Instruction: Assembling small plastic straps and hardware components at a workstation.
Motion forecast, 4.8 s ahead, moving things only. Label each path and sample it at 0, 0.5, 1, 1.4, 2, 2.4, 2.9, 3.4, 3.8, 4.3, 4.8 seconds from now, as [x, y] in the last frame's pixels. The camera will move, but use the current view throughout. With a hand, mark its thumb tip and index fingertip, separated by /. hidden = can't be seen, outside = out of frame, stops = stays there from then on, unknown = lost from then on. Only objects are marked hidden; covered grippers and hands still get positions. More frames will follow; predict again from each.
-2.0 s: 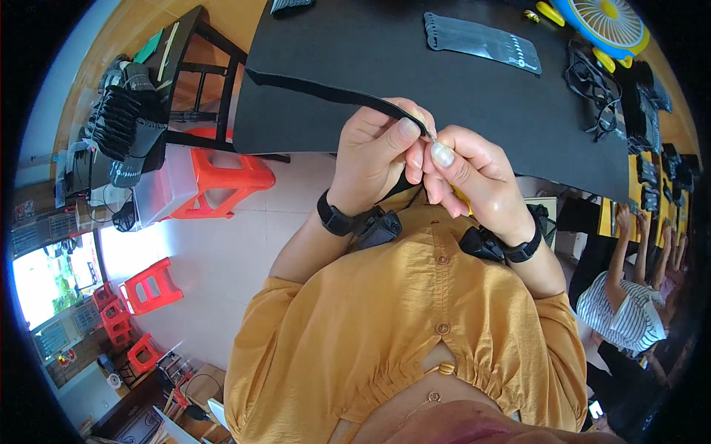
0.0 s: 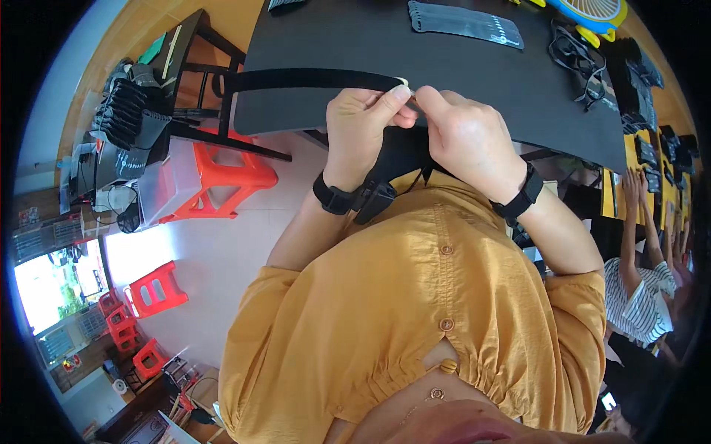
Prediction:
black hook-and-loop strap: [317, 78] [333, 65] [348, 51] [360, 56] [353, 76] [352, 81] [327, 117] [328, 91] [336, 58] [343, 69] [327, 79]
small yellow-handled metal tool: [416, 102] [467, 136] [469, 93] [462, 91] [411, 95] [416, 99] [422, 104] [430, 89] [435, 88] [431, 93] hidden
left hand: [401, 87]/[408, 93] [415, 92]/[420, 98] [423, 88]/[420, 79] [416, 89]/[407, 78] [391, 114]/[389, 113] [384, 121]/[388, 120] [389, 127]/[386, 125] [391, 116]/[387, 111] [394, 97]/[391, 106] [385, 104]/[385, 114] [384, 119]/[378, 126]
right hand: [435, 110]/[432, 108] [442, 103]/[435, 127] [441, 94]/[437, 92] [441, 90]/[438, 87] [413, 108]/[408, 98] [406, 110]/[401, 100] [399, 109]/[394, 110] [399, 97]/[397, 96] [401, 90]/[400, 88] [396, 97]/[395, 93] [405, 72]/[406, 73]

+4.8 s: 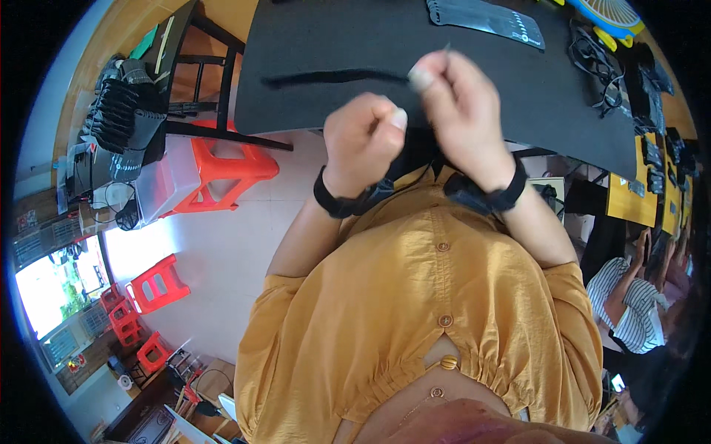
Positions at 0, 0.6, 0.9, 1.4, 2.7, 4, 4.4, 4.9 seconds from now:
black hook-and-loop strap: [339, 75] [354, 81] [354, 83] [412, 82] [463, 119] [587, 73] [526, 103] [492, 73]
black hook-and-loop strap: hidden hidden [388, 103] [414, 108] [415, 82] [407, 141] [410, 105] [396, 63]
small yellow-handled metal tool: hidden hidden hidden hidden hidden [566, 111] [536, 122] [577, 110]
left hand: [400, 120]/[394, 128] [392, 116]/[387, 130] [399, 113]/[390, 123] [402, 116]/[419, 107] [435, 113]/[444, 85] [427, 98]/[443, 117] [455, 94]/[451, 104] [440, 60]/[431, 64]
right hand: [426, 71]/[426, 71] [417, 87]/[418, 84] [421, 82]/[425, 80] [416, 114]/[408, 89] [457, 127]/[446, 112] [606, 74]/[586, 65] [544, 93]/[522, 87] [555, 88]/[547, 77]

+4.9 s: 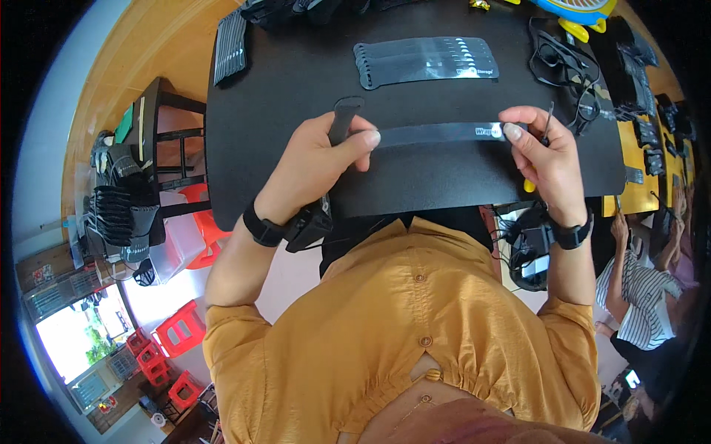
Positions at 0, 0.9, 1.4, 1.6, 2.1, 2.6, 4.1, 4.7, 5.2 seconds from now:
black hook-and-loop strap: [435, 132] [430, 87] [431, 88] [431, 86] [431, 87] [429, 87] [429, 81] hidden hidden
black hook-and-loop strap: [333, 150] [349, 81] [346, 81] [345, 81] [345, 83] [344, 80] [429, 104] [433, 95] [432, 92]
small yellow-handled metal tool: [541, 147] [531, 85] [529, 90] [528, 88] [527, 87] [526, 87] [514, 103] [531, 92] [530, 91]
left hand: [375, 136]/[371, 138] [372, 90]/[354, 98] [372, 89]/[351, 99] [371, 90]/[351, 100] [369, 93]/[351, 98] [367, 93]/[342, 96] [379, 97]/[374, 99] [371, 95]/[361, 102] [368, 96]/[357, 103]
right hand: [513, 126]/[504, 113] [500, 79]/[506, 91] [499, 83]/[502, 92] [499, 80]/[500, 89] [498, 81]/[501, 88] [495, 80]/[500, 88] [488, 119]/[488, 120] [498, 92]/[505, 101] [501, 87]/[505, 95]

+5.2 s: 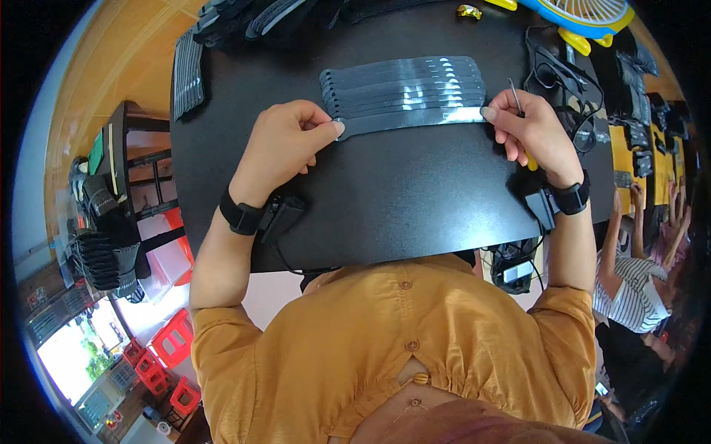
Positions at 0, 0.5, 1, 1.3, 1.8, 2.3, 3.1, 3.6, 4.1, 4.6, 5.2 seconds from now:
small yellow-handled metal tool: [521, 115] [520, 114] [519, 113] [514, 111] [511, 106] [512, 101] hidden hidden hidden hidden [506, 177]
sheet of overlapping black straps: [403, 92] [403, 92] [403, 92] [403, 92] [403, 92] [403, 92] [403, 86] [405, 93] [385, 76] [393, 164] [374, 197]
left hand: [339, 127]/[328, 132] [344, 127]/[329, 131] [342, 126]/[323, 129] [339, 127]/[314, 134] [338, 124]/[314, 133] [359, 138]/[360, 121] [449, 61]/[411, 47] [436, 91]/[422, 83] [381, 82]/[386, 72] [423, 151]/[410, 126] [350, 125]/[348, 126]
right hand: [489, 111]/[492, 119] [488, 109]/[492, 118] [488, 107]/[492, 117] [484, 106]/[490, 117] [484, 105]/[490, 113] [482, 96]/[491, 112] [493, 76]/[499, 94] [492, 76]/[499, 97] [491, 73]/[498, 92] [496, 101]/[487, 80] [466, 173]/[457, 160]

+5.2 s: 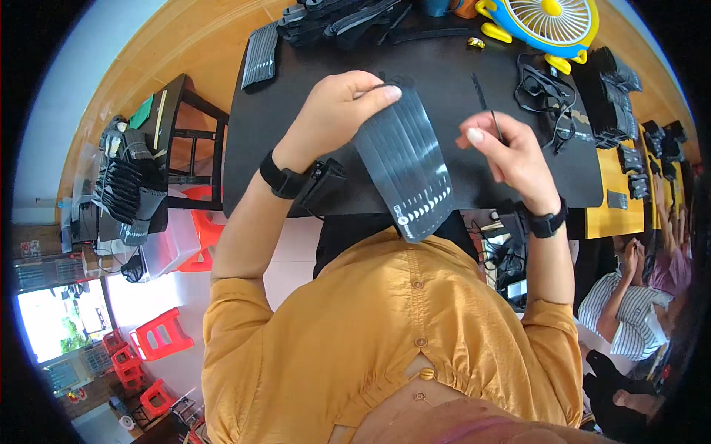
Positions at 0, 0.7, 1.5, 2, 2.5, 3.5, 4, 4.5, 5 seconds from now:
small yellow-handled metal tool: [501, 139] [456, 135] [439, 139] [450, 120] [443, 130] [452, 149] [462, 169] stops
sheet of overlapping black straps: [402, 155] [414, 172] [408, 183] [423, 177] [429, 189] [410, 186] [394, 157] stops
left hand: [392, 94]/[388, 102] [414, 130]/[419, 107] [407, 142]/[410, 133] [409, 148]/[406, 130] [414, 175]/[422, 160] [408, 136]/[410, 127] [371, 107]/[379, 103] [372, 106]/[380, 102] [373, 106]/[376, 97]
right hand: [471, 132]/[465, 132] [437, 106]/[428, 117] [420, 108]/[415, 120] [435, 104]/[423, 114] [417, 125]/[417, 133] [421, 137]/[416, 142] [422, 178]/[433, 174] [425, 176]/[434, 174] [428, 173]/[435, 176]

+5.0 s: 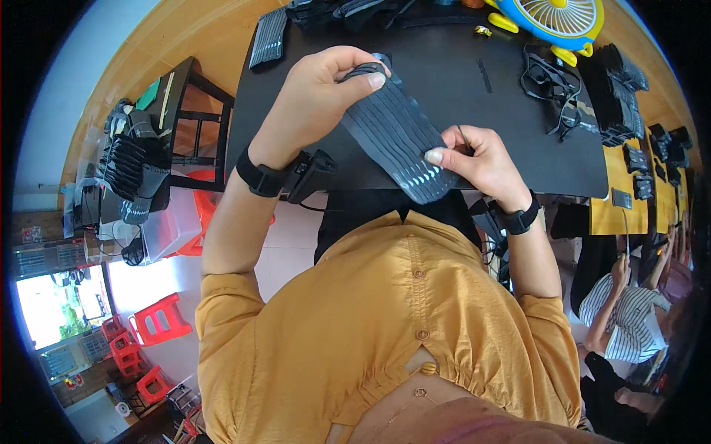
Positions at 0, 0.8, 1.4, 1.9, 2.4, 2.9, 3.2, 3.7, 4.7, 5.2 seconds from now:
small yellow-handled metal tool: [467, 147] [464, 90] [464, 92] [463, 112] [467, 143] [471, 144] [467, 108] [459, 101] [457, 151] hidden
sheet of overlapping black straps: [396, 133] [424, 147] [433, 167] [412, 153] [400, 134] [403, 137] [421, 152] [419, 148] [400, 137] [403, 140]
left hand: [379, 81]/[382, 74] [405, 115]/[413, 104] [423, 145]/[427, 137] [414, 107]/[426, 94] [387, 80]/[398, 70] [396, 82]/[408, 76] [409, 99]/[417, 91] [408, 108]/[410, 95] [391, 78]/[395, 66] [395, 88]/[401, 75]
right hand: [432, 151]/[439, 155] [439, 75]/[431, 85] [440, 77]/[431, 86] [435, 93]/[423, 95] [431, 157]/[451, 160] [435, 150]/[442, 154] [439, 101]/[424, 107] [432, 88]/[422, 94] [419, 160]/[433, 161] [421, 167]/[440, 169]

